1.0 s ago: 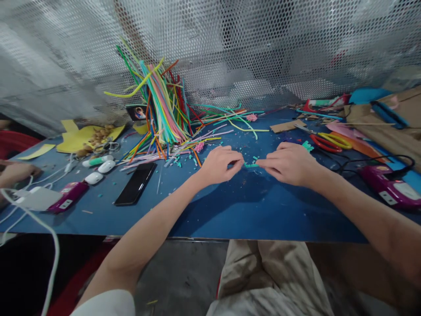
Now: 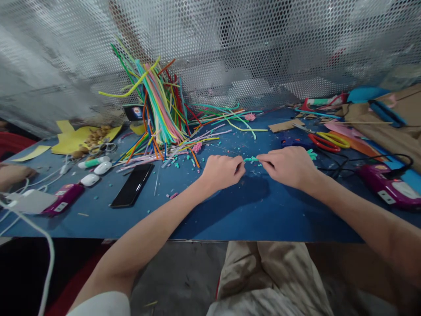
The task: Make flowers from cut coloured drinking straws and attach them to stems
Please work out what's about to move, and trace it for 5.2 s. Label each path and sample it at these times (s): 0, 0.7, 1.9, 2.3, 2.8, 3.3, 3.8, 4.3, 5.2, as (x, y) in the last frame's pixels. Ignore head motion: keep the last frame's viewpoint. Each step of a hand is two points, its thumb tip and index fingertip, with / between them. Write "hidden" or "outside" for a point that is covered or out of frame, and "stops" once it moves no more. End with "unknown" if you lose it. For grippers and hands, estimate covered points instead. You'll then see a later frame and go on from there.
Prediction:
teal and pale pink flower with teal stem: (253, 160) (256, 153) (257, 158) (262, 159) (256, 162) (302, 146) (307, 142) (310, 159) (306, 157)
left hand: (242, 164)/(238, 170) (243, 158)/(241, 170) (243, 168)/(243, 160) (244, 165)/(249, 159) (248, 167)/(249, 163) (253, 167)/(246, 170) (253, 161)/(255, 173) (245, 164)/(251, 158) (249, 167)/(249, 160)

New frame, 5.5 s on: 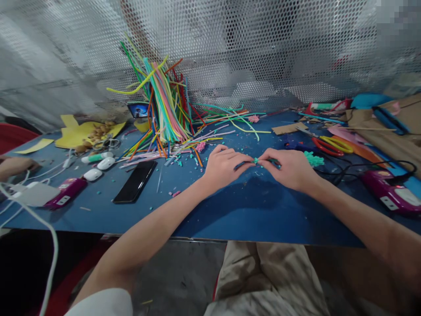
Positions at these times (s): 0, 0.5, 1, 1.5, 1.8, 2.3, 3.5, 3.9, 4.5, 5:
teal and pale pink flower with teal stem: (311, 159) (311, 145) (319, 154) (316, 156) (316, 155) (283, 120) (285, 116) (284, 116) (291, 114) (293, 111)
left hand: (253, 166)/(251, 162) (253, 174)/(251, 180) (250, 162)/(250, 156) (250, 162)/(252, 157) (250, 160)/(252, 157) (242, 150)/(242, 156) (263, 171)/(260, 177) (266, 175)/(262, 175) (259, 171)/(258, 168) (264, 170)/(262, 175)
right hand: (262, 162)/(262, 164) (263, 173)/(261, 173) (266, 159)/(265, 158) (263, 160)/(263, 160) (263, 161)/(264, 160) (263, 170)/(256, 168) (276, 143)/(268, 138) (270, 148)/(266, 141) (272, 146)/(268, 140) (274, 148)/(270, 141)

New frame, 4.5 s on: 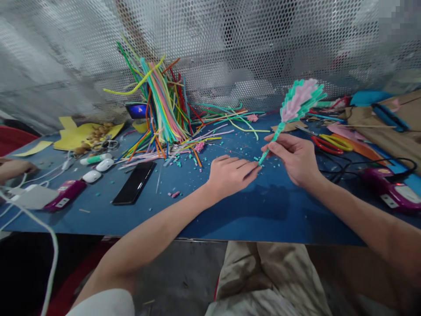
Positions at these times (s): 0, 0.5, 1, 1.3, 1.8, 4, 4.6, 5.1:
teal and pale pink flower with teal stem: (289, 112) (292, 110) (287, 117) (283, 117) (297, 117) (187, 162) (199, 170) (198, 170)
red and yellow handled scissors: (326, 141) (326, 141) (326, 141) (326, 141) (326, 141) hidden (259, 158) (255, 160)
left hand: (257, 171)/(257, 167) (263, 169)/(261, 175) (265, 171)/(271, 177) (265, 171)/(270, 178) (260, 165)/(264, 174) (225, 135)/(227, 133) (239, 147)/(242, 146) (241, 149)/(244, 148)
right hand: (271, 145)/(267, 140) (272, 148)/(268, 140) (268, 151)/(264, 144) (266, 152)/(262, 145) (260, 158)/(257, 159) unknown

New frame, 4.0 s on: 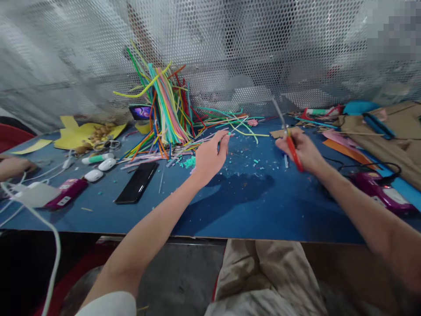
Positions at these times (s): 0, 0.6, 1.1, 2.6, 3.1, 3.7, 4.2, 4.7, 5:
teal and pale pink flower with teal stem: (192, 162) (203, 170) (202, 170) (201, 169) (200, 162) (209, 164) (215, 165) (228, 161) (240, 163)
red and yellow handled scissors: hidden (261, 159) (258, 160) (258, 158) (278, 143) (321, 144) stops
left hand: (228, 138)/(230, 136) (241, 148)/(244, 148) (243, 151)/(246, 150) (243, 150)/(243, 147) (250, 157)/(241, 160) (255, 168)/(252, 165) (261, 177)/(262, 173) (268, 195)/(269, 197) (271, 207)/(272, 209)

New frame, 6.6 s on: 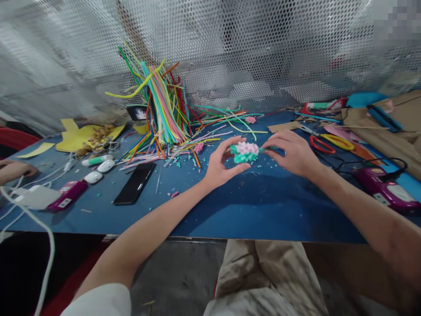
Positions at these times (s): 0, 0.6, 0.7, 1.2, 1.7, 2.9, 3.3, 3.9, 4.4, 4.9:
teal and pale pink flower with teal stem: (247, 152) (250, 152) (251, 152) (253, 156) (253, 181) (291, 110) (302, 117) (310, 121) stops
pink flower on thin wire stem: (198, 147) (198, 147) (198, 147) (198, 147) (198, 147) (198, 147) (198, 147) (197, 147) (196, 147) (198, 138)
left hand: (250, 169)/(242, 140) (248, 167)/(245, 154) (248, 167)/(245, 155) (254, 173)/(245, 146) (266, 190)/(266, 171) (254, 172)/(258, 155) (253, 179)/(257, 175) (210, 144)/(203, 140) (198, 136)/(196, 137) (203, 142)/(200, 142)
right hand: (266, 152)/(262, 151) (267, 149)/(261, 148) (267, 149)/(261, 148) (271, 149)/(262, 148) (260, 163)/(250, 163) (290, 121)/(284, 110) (294, 121)/(290, 119) (266, 168)/(260, 170) (265, 168)/(257, 168) (263, 171)/(256, 171)

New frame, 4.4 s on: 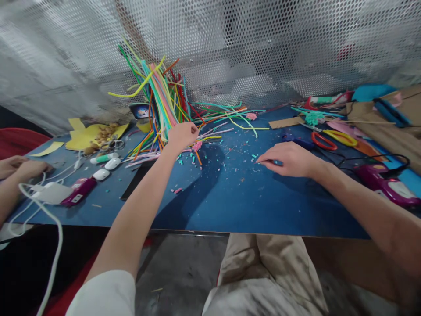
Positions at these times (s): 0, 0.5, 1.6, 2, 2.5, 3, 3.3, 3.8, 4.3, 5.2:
pink flower on thin wire stem: (197, 145) (199, 136) (247, 158) (246, 158) (249, 152) (248, 158) (247, 160) (246, 159) (247, 163) hidden
left hand: (199, 133)/(197, 134) (204, 140)/(201, 139) (247, 163)/(245, 147) (248, 164)/(249, 159) (229, 146)/(234, 140) (246, 167)/(249, 161) (246, 168)/(243, 162) (235, 156)/(236, 149) (244, 162)/(244, 161) (242, 199)/(241, 193)
right hand: (265, 164)/(257, 165) (263, 167)/(256, 168) (260, 160)/(255, 157) (260, 160)/(255, 158) (264, 154)/(261, 152) (259, 159)/(259, 159) (259, 161)/(257, 161) (261, 160)/(259, 159) (259, 164)/(257, 162) unknown

